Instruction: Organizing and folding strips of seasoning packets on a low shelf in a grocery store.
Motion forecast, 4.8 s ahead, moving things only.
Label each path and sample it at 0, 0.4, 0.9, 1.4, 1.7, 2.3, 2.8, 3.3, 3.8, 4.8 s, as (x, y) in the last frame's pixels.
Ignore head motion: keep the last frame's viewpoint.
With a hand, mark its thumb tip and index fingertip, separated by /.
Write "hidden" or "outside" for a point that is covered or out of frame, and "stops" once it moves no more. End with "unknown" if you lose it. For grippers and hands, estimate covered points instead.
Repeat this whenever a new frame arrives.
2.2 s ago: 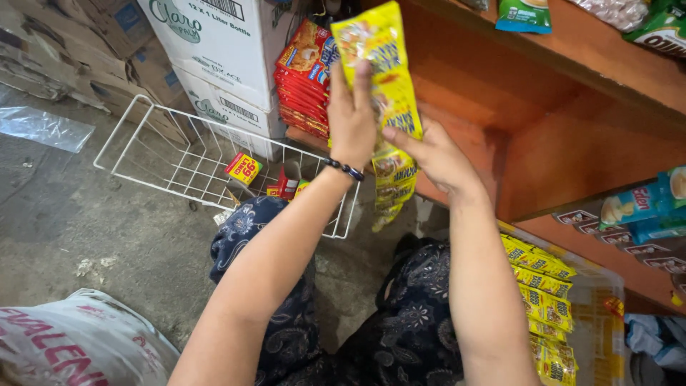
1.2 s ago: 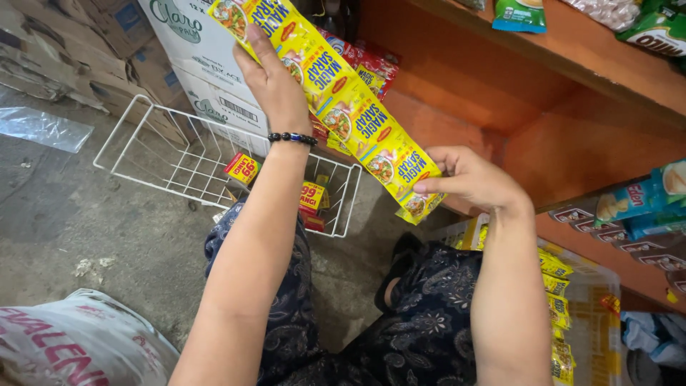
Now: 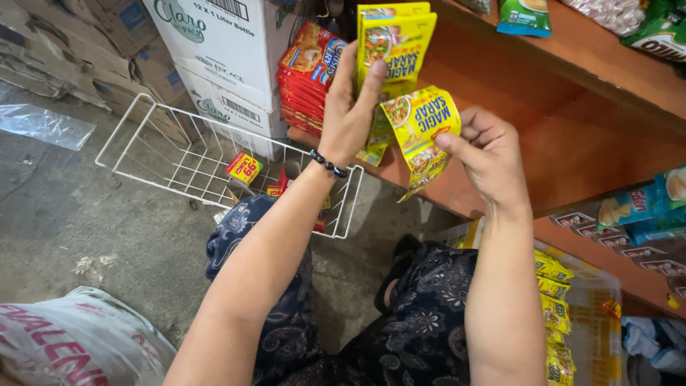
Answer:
yellow Magic Sarap seasoning packet strip: (405, 96) (419, 102) (431, 119) (432, 122) (432, 121) (426, 119) (423, 114) (419, 122) (406, 115) (373, 92)
left hand: (379, 66)/(376, 40) (394, 79)/(389, 57) (413, 95)/(419, 78) (412, 97)/(417, 80) (410, 94)/(419, 85) (420, 105)/(410, 79) (425, 106)/(412, 84) (412, 95)/(406, 86) (396, 82)/(398, 81) (345, 54)/(337, 42)
right hand: (442, 138)/(444, 132) (464, 117)/(486, 92) (473, 104)/(490, 89) (456, 98)/(476, 91) (451, 95)/(473, 79) (448, 85)/(475, 53) (446, 73)/(471, 54) (470, 86)/(523, 56) (531, 231)/(530, 223) (423, 149)/(422, 127)

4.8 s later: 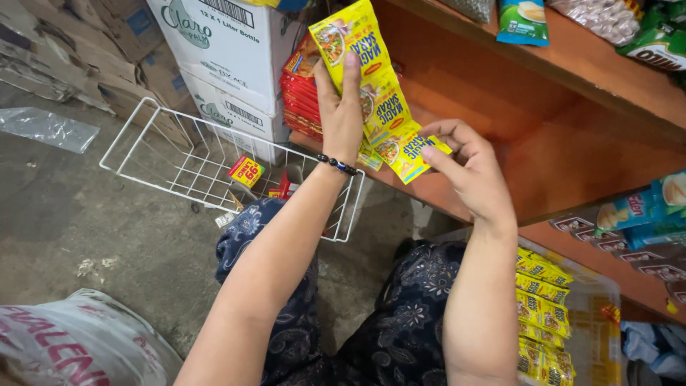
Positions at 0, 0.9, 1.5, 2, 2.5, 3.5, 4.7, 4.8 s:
yellow Magic Sarap seasoning packet strip: (377, 96) (397, 119) (396, 100) (403, 96) (398, 103) (417, 126) (393, 135) (392, 136)
left hand: (351, 59)/(343, 47) (387, 87)/(411, 101) (380, 77)/(375, 71) (394, 86)/(392, 76) (390, 84)/(385, 82) (407, 139)/(396, 129) (383, 162)/(371, 157) (383, 162)/(370, 156)
right hand: (426, 152)/(426, 131) (419, 139)/(427, 125) (434, 119)/(419, 107) (415, 113)/(418, 107) (411, 104)/(417, 101) (425, 133)/(415, 140) (404, 135)/(398, 135) (403, 135)/(396, 135)

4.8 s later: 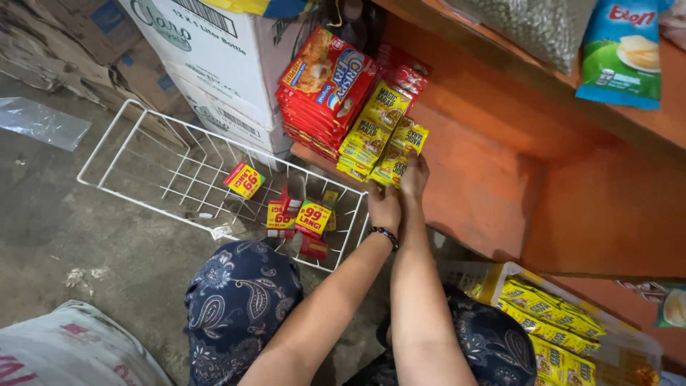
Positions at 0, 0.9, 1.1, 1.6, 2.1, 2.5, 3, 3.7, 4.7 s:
left hand: (389, 184)/(375, 175) (388, 181)/(384, 179) (384, 181)/(373, 170) (380, 183)/(370, 176) (384, 182)/(378, 177) (386, 185)/(378, 174) (366, 191)/(360, 187) (370, 179)/(373, 185) (388, 193)/(374, 167)
right hand: (414, 150)/(406, 148) (417, 149)/(412, 147) (415, 149)/(406, 143) (412, 151)/(419, 146) (416, 147)/(411, 146) (404, 152)/(408, 148) (388, 174)/(427, 148) (397, 172)/(423, 148) (415, 161)/(417, 155)

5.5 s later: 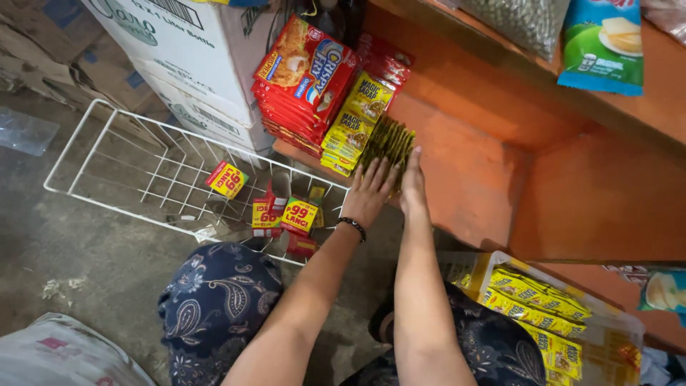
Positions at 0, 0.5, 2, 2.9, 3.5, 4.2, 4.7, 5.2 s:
left hand: (383, 190)/(395, 164) (383, 192)/(391, 174) (389, 199)/(398, 169) (383, 207)/(391, 168) (380, 191)/(372, 161) (380, 192)/(370, 162) (376, 192)/(367, 165) (371, 191)/(364, 166)
right hand: (419, 148)/(400, 149) (417, 151)/(398, 147) (430, 156)/(403, 149) (430, 155)/(406, 152) (430, 156)/(412, 154) (395, 159)/(405, 148) (386, 161)/(398, 149) (418, 156)/(411, 155)

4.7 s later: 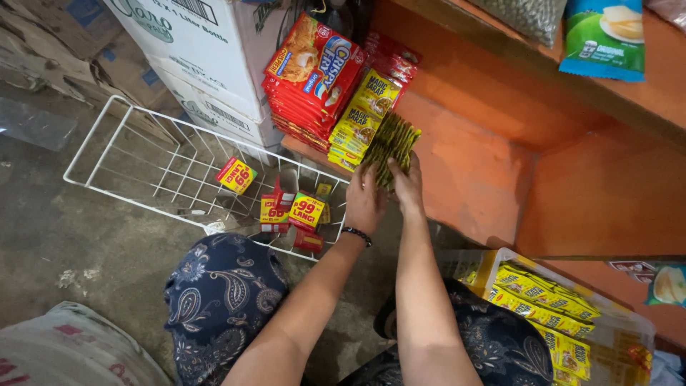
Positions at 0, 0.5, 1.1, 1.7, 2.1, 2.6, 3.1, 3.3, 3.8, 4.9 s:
yellow Magic Sarap seasoning packet strip: (394, 147) (398, 152) (402, 153) (409, 157) (408, 158) (425, 162) stops
yellow Magic Sarap seasoning packet strip: (548, 291) (548, 291) (548, 291) (548, 291) (548, 291) (548, 291) (548, 291) (548, 291) (548, 288) (616, 337)
left hand: (381, 188)/(372, 161) (376, 187)/(369, 162) (378, 187)/(370, 165) (393, 189)/(390, 167) (390, 190)/(386, 175) (441, 223)/(441, 208) (500, 265)/(502, 252) (496, 265)/(497, 254) (497, 261)/(470, 259) (463, 253)/(487, 241)
right hand: (391, 158)/(404, 146) (423, 154)/(417, 152) (437, 155)/(424, 155) (431, 167)/(436, 163) (434, 174)/(435, 168) (402, 184)/(396, 169) (558, 311)/(561, 302) (527, 299)/(534, 283) (528, 284)/(536, 290) (649, 330)/(633, 308)

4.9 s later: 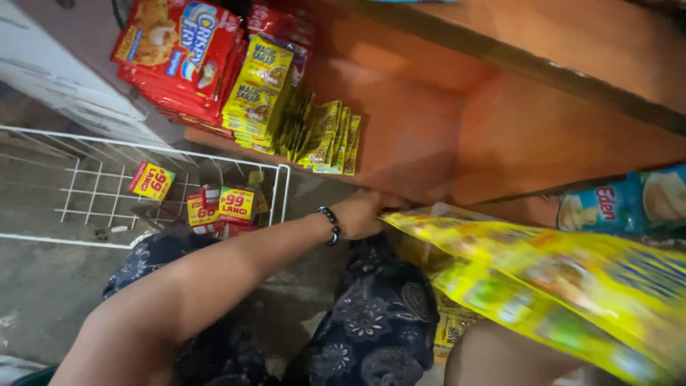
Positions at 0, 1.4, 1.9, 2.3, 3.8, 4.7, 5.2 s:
yellow Magic Sarap seasoning packet strip: (547, 273) (443, 181) (327, 104) (291, 104) (269, 133) (320, 113) (316, 104)
left hand: (390, 224)/(413, 207) (336, 125)/(352, 132) (178, 35)/(245, 19) (167, 50)/(172, 24) outside (193, 79)/(207, 41) (211, 90)/(227, 50)
right hand: (544, 267)/(531, 249) (544, 260)/(535, 236) (335, 159)/(331, 145) (288, 140)/(294, 121) (322, 194)/(334, 154) (307, 133)/(331, 119) (294, 122)/(299, 104)

